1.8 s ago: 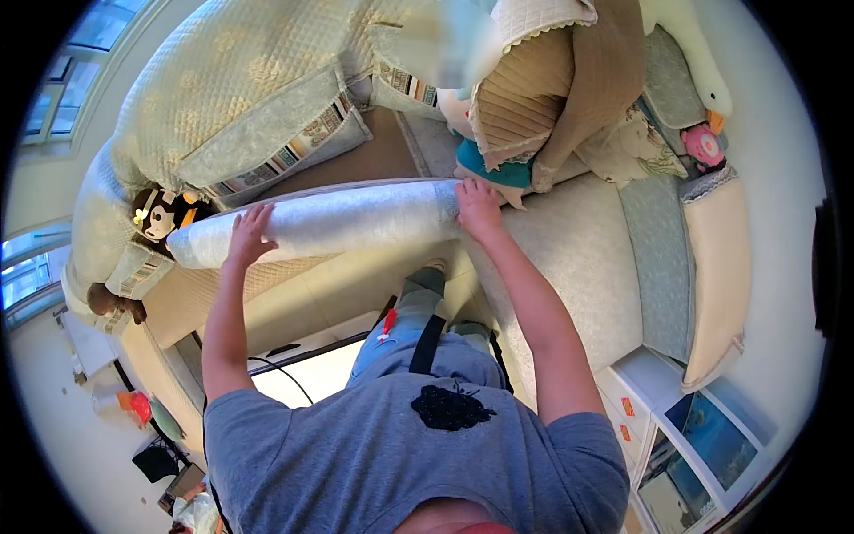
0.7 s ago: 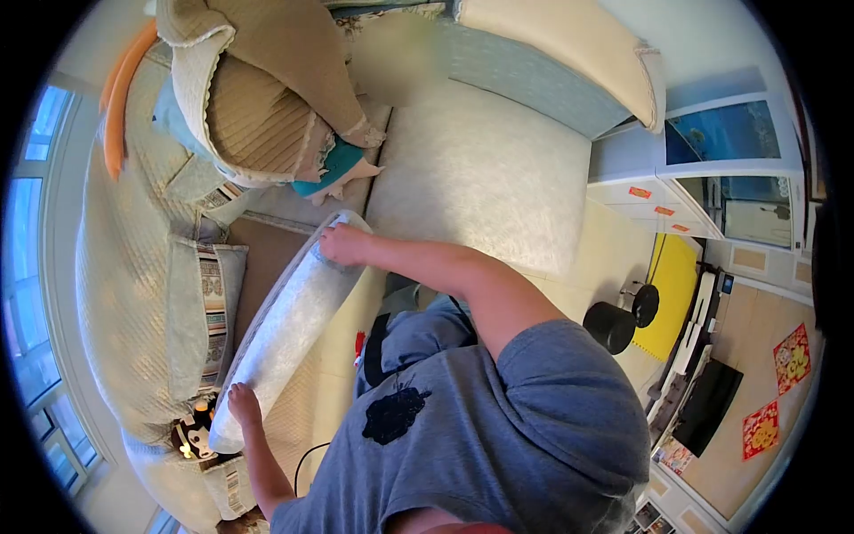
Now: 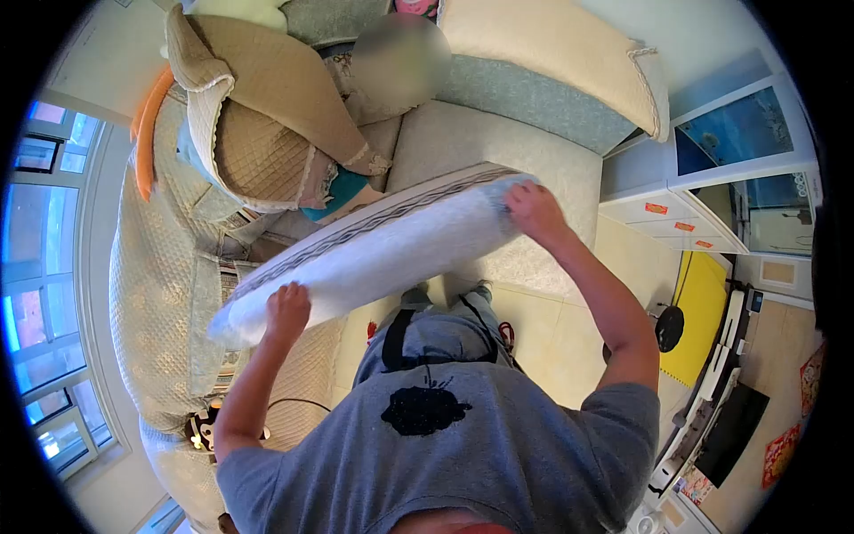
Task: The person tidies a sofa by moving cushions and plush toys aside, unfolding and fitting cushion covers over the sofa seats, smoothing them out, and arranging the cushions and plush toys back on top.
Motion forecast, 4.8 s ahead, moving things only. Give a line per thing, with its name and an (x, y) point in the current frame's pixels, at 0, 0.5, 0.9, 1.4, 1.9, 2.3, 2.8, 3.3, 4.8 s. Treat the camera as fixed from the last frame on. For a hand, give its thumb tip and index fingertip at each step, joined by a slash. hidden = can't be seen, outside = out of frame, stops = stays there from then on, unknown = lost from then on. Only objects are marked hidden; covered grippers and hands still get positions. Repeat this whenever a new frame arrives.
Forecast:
long gray sofa cushion: (387, 251) (525, 227) (532, 216) (512, 211) (520, 203) (529, 178) (548, 123) (543, 113) (529, 116)
left hand: (304, 300)/(302, 298) (488, 207)/(485, 206) (504, 188)/(498, 187) (401, 167)/(378, 152) (388, 146)/(373, 155) (396, 120)/(380, 127) (429, 66)/(412, 73) (450, 72)/(417, 65) (482, 83)/(476, 66)
right hand: (515, 209)/(514, 202) (652, 233)/(653, 227) (629, 245)/(638, 234) (628, 242)/(648, 238) (641, 233)/(645, 243) (649, 207)/(647, 219) (659, 168)/(660, 178) (643, 154)/(650, 162) (588, 123)/(600, 111)

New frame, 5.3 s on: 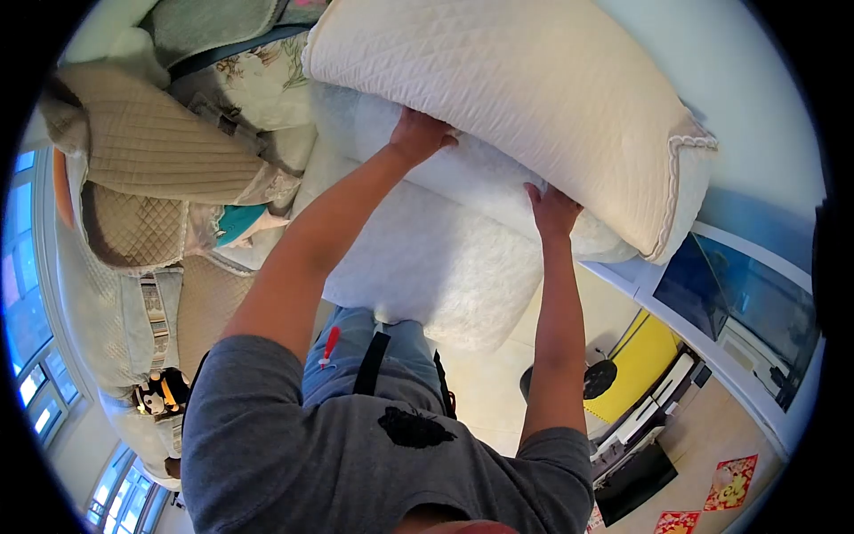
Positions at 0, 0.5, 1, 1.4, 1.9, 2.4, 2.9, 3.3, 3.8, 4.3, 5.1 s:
long gray sofa cushion: (474, 178) (495, 135) (452, 173) (420, 137) (464, 178) outside stops
pale floral quilted cover: (520, 91) (520, 91) (520, 91) (520, 91) (520, 91) (543, 75) (538, 97) (493, 139) (489, 113) (462, 146) (487, 203)
left hand: (458, 141)/(460, 106) (466, 105)/(467, 79) (397, 137)/(400, 106) (395, 105)/(365, 67) (377, 111)/(357, 73) (344, 37)/(324, 46) (372, 20)/(361, 12) (330, 189)/(342, 199) (293, 204)/(299, 199) (328, 272)/(337, 253) (282, 240)/(297, 228)
right hand: (532, 184)/(561, 164) (537, 160)/(557, 145) (537, 165)/(562, 151) (519, 172)/(567, 170) (524, 180)/(561, 170) (530, 275)/(543, 259) (503, 334)/(512, 319) (523, 306)/(522, 280) (510, 232)/(501, 218) (498, 290)/(492, 271) (578, 310)/(575, 301)

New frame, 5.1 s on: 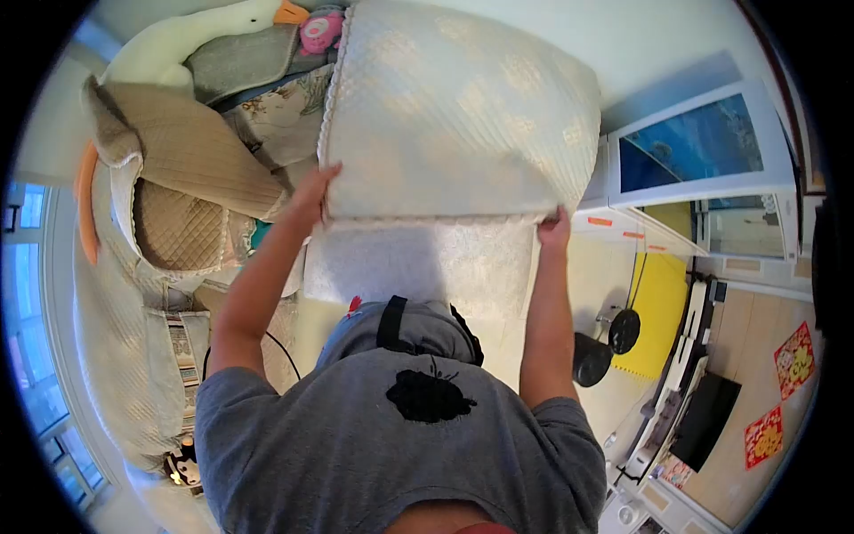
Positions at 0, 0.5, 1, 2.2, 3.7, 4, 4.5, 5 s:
pale floral quilted cover: (460, 120) (468, 111) (462, 129) (459, 154) stops
brown quilted seat cover: (184, 174) (184, 174) (184, 174) (184, 174) (290, 155) (306, 163) (369, 148) (430, 208)
left hand: (341, 162)/(346, 165) (337, 81)/(340, 82) (365, 174)/(362, 174) (271, 244)/(251, 250) (185, 192)/(144, 180) (199, 185)/(182, 160) (159, 116)/(155, 99) (270, 143)/(264, 105)
right hand: (560, 205)/(555, 202) (606, 188)/(605, 189) (497, 258)/(494, 258) (473, 207)/(471, 200) (255, 145)/(250, 119) (283, 143)/(253, 103) (643, 182)/(651, 167) (644, 307)/(672, 295)

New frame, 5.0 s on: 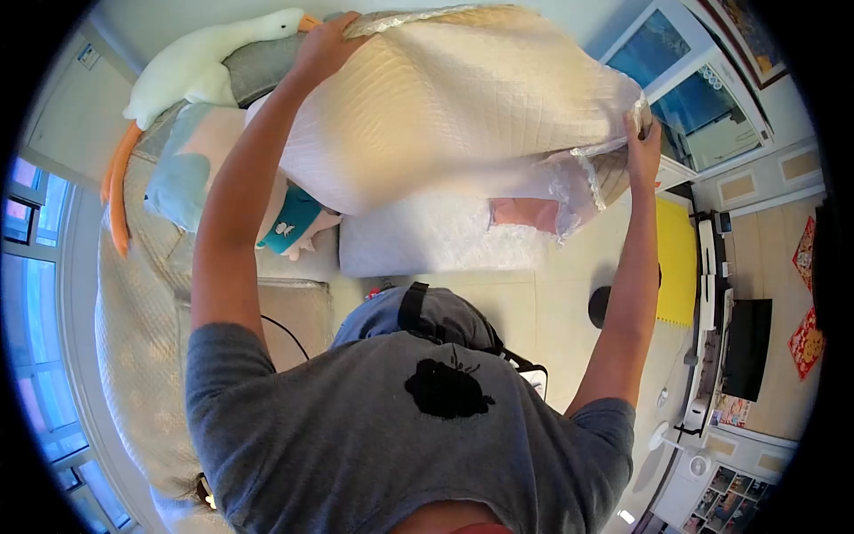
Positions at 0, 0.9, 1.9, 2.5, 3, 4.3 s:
brown quilted seat cover: (460, 113) (456, 287) (535, 259) (533, 232) (524, 145) (463, 242)
left hand: (370, 36)/(361, 22) (360, 308)/(362, 294) (390, 286)/(397, 275) (413, 148)/(423, 136) (261, 82)/(274, 53) (343, 301)/(351, 295)
right hand: (628, 118)/(647, 116) (581, 271)/(577, 259) (653, 266)/(657, 258) (687, 243)/(688, 240) (703, 183)/(709, 170) (561, 306)/(559, 297)

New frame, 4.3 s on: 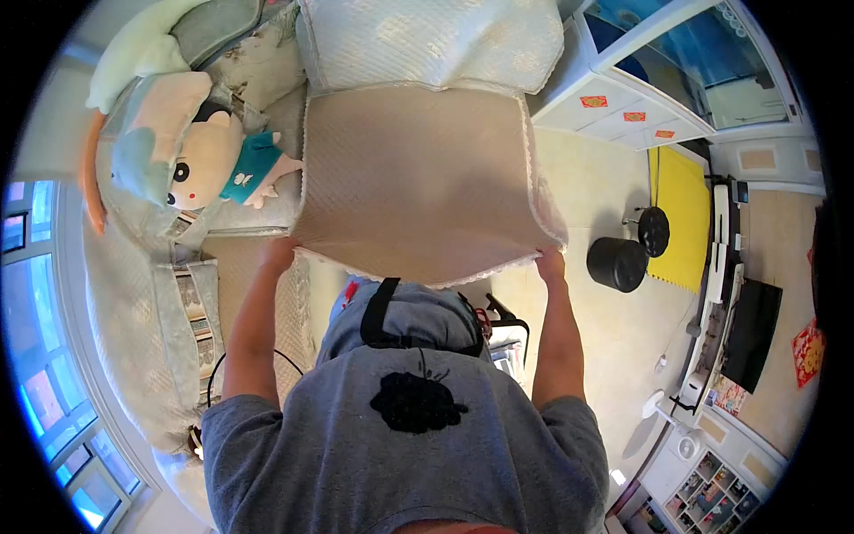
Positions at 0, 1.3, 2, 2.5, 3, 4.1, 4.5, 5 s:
brown quilted seat cover: (420, 180) (411, 132) (414, 135) (411, 130) (409, 135) (416, 137) (416, 130) (418, 126)
left hand: (289, 250)/(298, 243) (340, 151)/(340, 147) (329, 111)/(318, 99) (333, 107)/(326, 99) (331, 108)/(326, 99) (310, 106)/(301, 102) (317, 99)/(302, 98) (405, 101)/(398, 91)
right hand: (539, 259)/(538, 248) (487, 148)/(486, 143) (496, 105)/(499, 93) (442, 82)/(443, 78) (458, 95)/(454, 87) (522, 94)/(534, 99) (515, 95)/(533, 97) (446, 108)/(449, 97)

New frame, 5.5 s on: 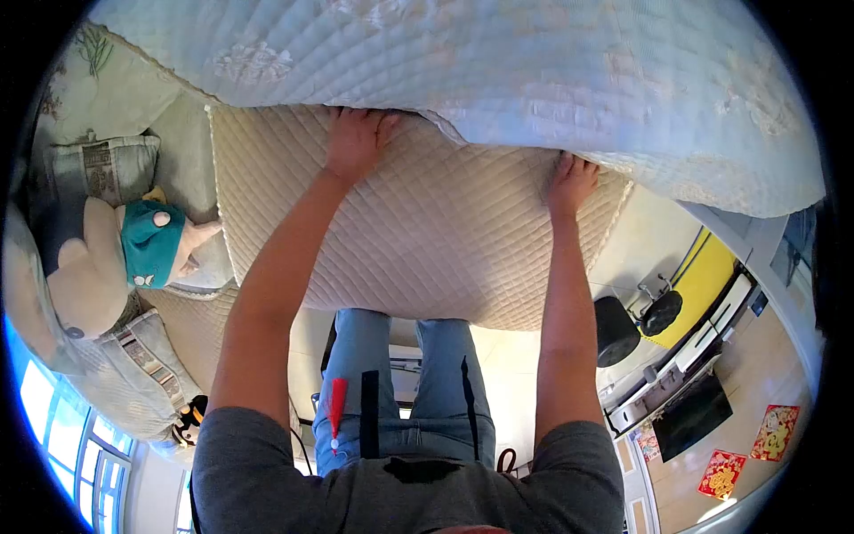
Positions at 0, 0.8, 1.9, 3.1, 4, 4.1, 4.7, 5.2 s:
pale floral quilted cover: (480, 69) (480, 69) (480, 69) (480, 69) (480, 69) (480, 69) outside outside
brown quilted seat cover: (420, 220) (427, 222) (401, 212) (418, 213) stops
left hand: (395, 125)/(386, 106) (395, 91)/(363, 71) (260, 103)/(243, 83) (220, 282)/(218, 248) (212, 440)/(186, 395) (160, 386)/(127, 320) unknown
right hand: (564, 155)/(576, 144) (571, 138)/(595, 146) (598, 161)/(613, 160) (480, 365)/(488, 347) (553, 335)/(560, 311) (563, 320)/(572, 295) (467, 348)/(477, 324) (456, 326)/(467, 308)

